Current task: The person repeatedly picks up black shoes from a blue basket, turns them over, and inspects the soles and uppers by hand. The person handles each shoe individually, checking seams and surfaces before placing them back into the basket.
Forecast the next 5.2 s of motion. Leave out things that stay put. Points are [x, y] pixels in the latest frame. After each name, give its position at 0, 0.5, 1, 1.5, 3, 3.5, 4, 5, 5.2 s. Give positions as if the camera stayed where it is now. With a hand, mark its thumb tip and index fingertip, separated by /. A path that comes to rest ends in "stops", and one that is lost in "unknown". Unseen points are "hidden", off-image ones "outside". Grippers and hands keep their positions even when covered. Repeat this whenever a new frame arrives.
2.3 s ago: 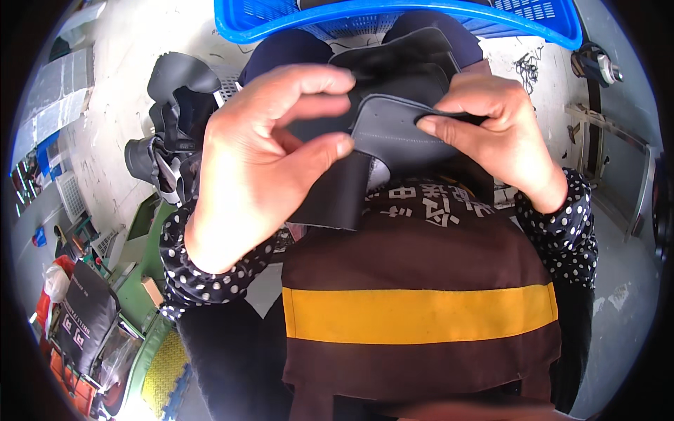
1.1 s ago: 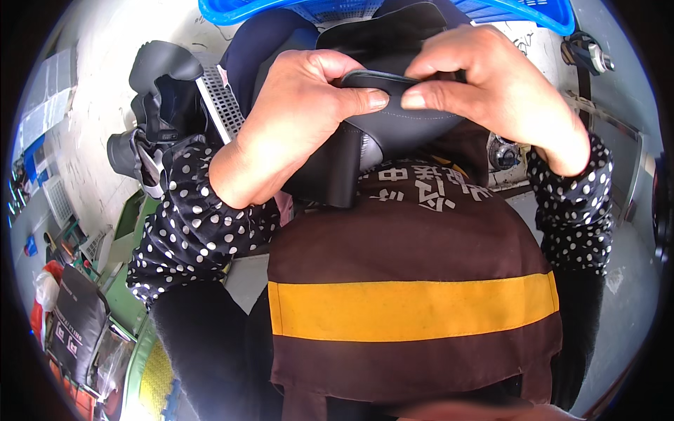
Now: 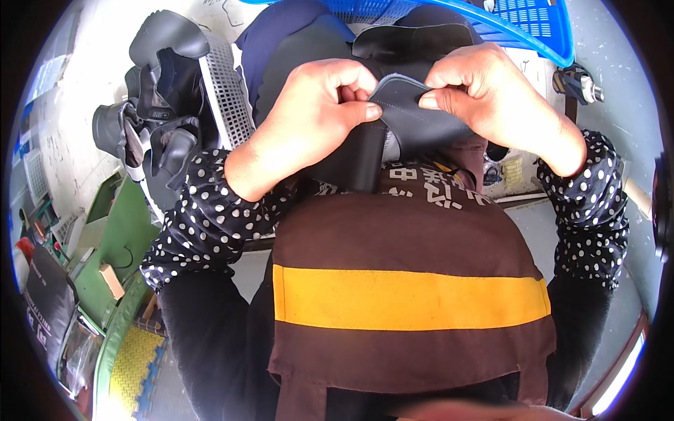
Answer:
black leather shoe upper: [395, 116] [404, 109] [466, 115] [480, 121] [383, 103] [392, 102] [424, 105] [150, 268] [197, 242]
left hand: [376, 112]/[374, 105] [409, 87]/[397, 89] [431, 117]/[430, 97] [411, 110]/[401, 92] [336, 106]/[345, 90] [361, 71]/[357, 75] [406, 117]/[410, 89] [154, 255]/[147, 245] [195, 223]/[191, 220]
right hand: [426, 99]/[445, 95] [435, 101]/[439, 93] [460, 88]/[466, 81] [447, 99]/[444, 76] [438, 80]/[442, 65] [445, 81]/[448, 71] [446, 109]/[457, 110] [372, 29]/[362, 18] [368, 37]/[357, 26]

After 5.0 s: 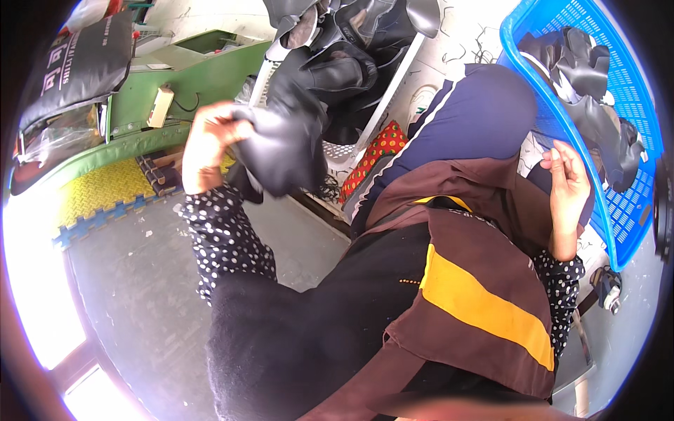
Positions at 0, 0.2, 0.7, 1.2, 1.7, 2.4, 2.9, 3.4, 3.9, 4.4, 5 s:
black leather shoe upper: [282, 142] [333, 166] [421, 124] [516, 179] stops
black shoe upper with grey lining: [329, 74] [329, 74] [329, 74] [325, 67] [323, 45] [362, 93] [358, 87] [372, 86] [557, 180] stops
black shoe upper with loose flap: [602, 137] [602, 137] [602, 137] [602, 137] [602, 137] [602, 137] [602, 137] [589, 134] [623, 107] [554, 170] [531, 171]
left hand: [253, 128]/[254, 114] [302, 139]/[301, 134] [316, 98]/[311, 94] [334, 99]/[323, 84] [296, 54]/[286, 45] [311, 71]/[292, 73] [307, 51]/[306, 24] [316, 48]/[296, 35] [470, 22]/[474, 7] [557, 131]/[541, 134] [526, 194]/[522, 193]
right hand: [554, 154]/[554, 141] [547, 156]/[547, 142] [553, 171]/[554, 160] [558, 178]/[560, 166] [579, 179]/[581, 167] [508, 138]/[505, 127] [575, 158]/[576, 148] [602, 158]/[596, 163] [634, 133]/[636, 130] [568, 239]/[576, 234] [529, 233]/[533, 219]

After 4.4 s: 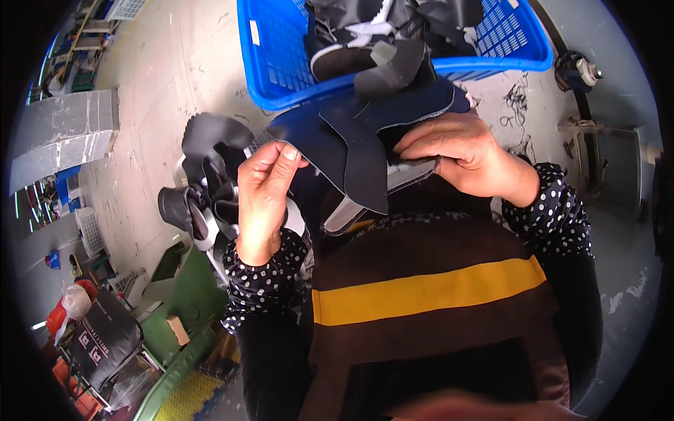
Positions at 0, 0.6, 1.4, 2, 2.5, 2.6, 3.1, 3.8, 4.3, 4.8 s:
black shoe upper with loose flap: [363, 137] [365, 153] [373, 185] [376, 181] [376, 180] [377, 180] [375, 182] [363, 176] [358, 174] [354, 178]
left hand: [294, 148]/[304, 155] [348, 194]/[356, 190] [360, 216]/[368, 199] [378, 208]/[379, 193] [393, 205]/[395, 199] [388, 201]/[389, 194] [368, 201]/[367, 190] [332, 181]/[336, 169] [335, 170]/[339, 160] [301, 179]/[293, 167]
right hand: [427, 160]/[415, 156] [414, 189]/[390, 187] [446, 196]/[437, 184] [389, 195]/[401, 195] [401, 196]/[418, 194] [407, 190]/[423, 197] [409, 196]/[426, 194] [413, 155]/[401, 152] [380, 198]/[384, 184] [384, 206]/[391, 205]

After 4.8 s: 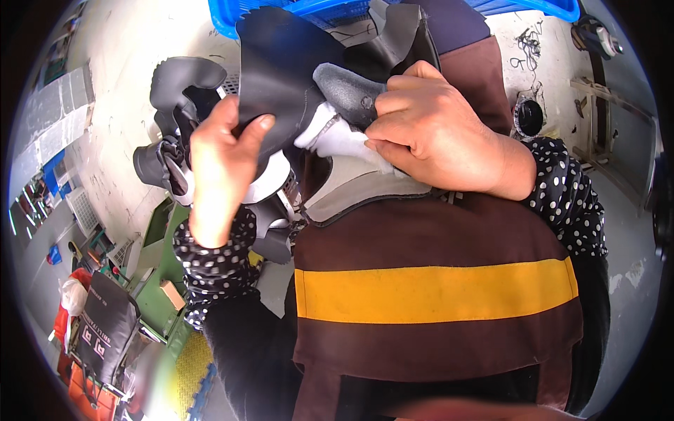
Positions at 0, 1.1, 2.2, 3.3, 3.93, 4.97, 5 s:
black shoe upper with loose flap: [342, 111] [356, 110] [353, 107] [361, 109] [371, 122] [367, 137] [368, 128]
left hand: [273, 116]/[262, 101] [328, 135]/[345, 124] [297, 108]/[290, 71] [336, 149]/[366, 122] [343, 175]/[358, 170] [364, 232]/[378, 198] [353, 224]/[369, 191]
right hand: [381, 146]/[390, 145] [398, 110]/[401, 93] [432, 141]/[408, 132] [444, 159]/[407, 152] [463, 183]/[435, 164] [457, 190]/[448, 164] [458, 188]/[451, 161]

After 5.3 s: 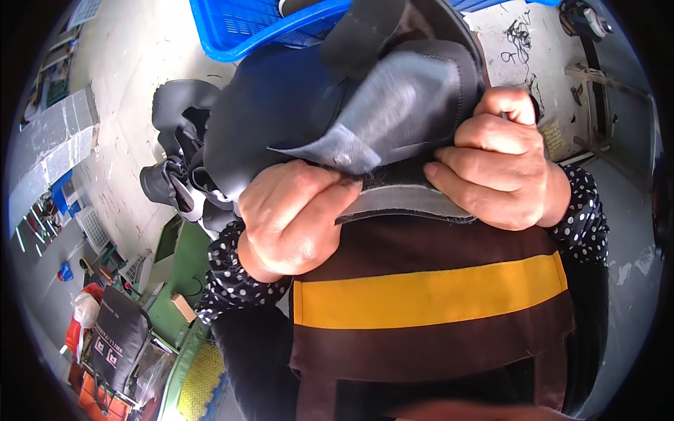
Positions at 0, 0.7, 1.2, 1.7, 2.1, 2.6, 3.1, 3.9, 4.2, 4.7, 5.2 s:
black shoe upper with loose flap: [358, 116] [328, 145] [336, 110] [353, 115] [367, 110] [364, 114] [353, 116] [345, 112] [347, 114] [349, 114] [343, 115]
left hand: [333, 199]/[348, 182] [322, 218]/[325, 201] [338, 181]/[322, 140] [337, 123]/[346, 108] [366, 94]/[370, 98] [353, 105]/[354, 117] [339, 107]/[341, 116] [336, 104]/[347, 109] [333, 103]/[345, 108] [335, 103]/[344, 109] [333, 110]/[350, 111]
right hand: [457, 199]/[438, 172] [413, 215]/[393, 197] [412, 151]/[415, 127] [402, 136]/[404, 122] [410, 119]/[406, 98] [402, 111]/[399, 96] [399, 113]/[399, 96] [387, 110]/[378, 91] [385, 109]/[374, 90] [381, 105]/[372, 91] [380, 105]/[371, 90]

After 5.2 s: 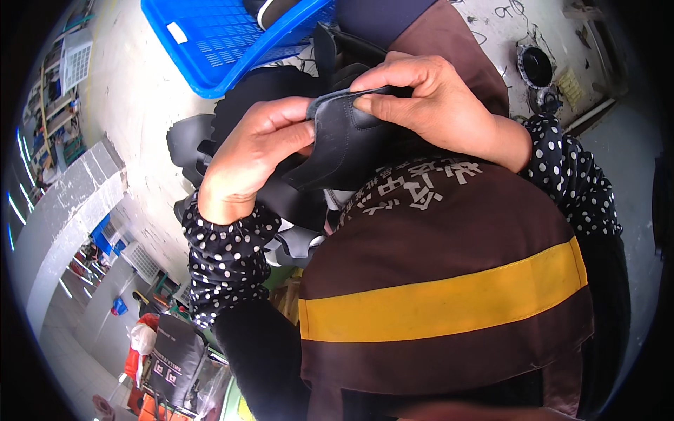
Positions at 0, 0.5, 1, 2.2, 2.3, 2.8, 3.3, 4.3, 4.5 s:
left hand: [316, 127]/[335, 121] [323, 123]/[325, 135] [333, 119]/[336, 120] [321, 145]/[311, 144] [322, 150]/[308, 139] [329, 148]/[315, 118] [330, 149]/[334, 128] [352, 148]/[353, 133] [351, 148]/[354, 131]
right hand: [360, 109]/[347, 96] [367, 101]/[352, 88] [356, 106]/[353, 95] [363, 139]/[356, 127] [364, 137]/[356, 127] [372, 133]/[364, 125] [371, 135]/[360, 128] stops

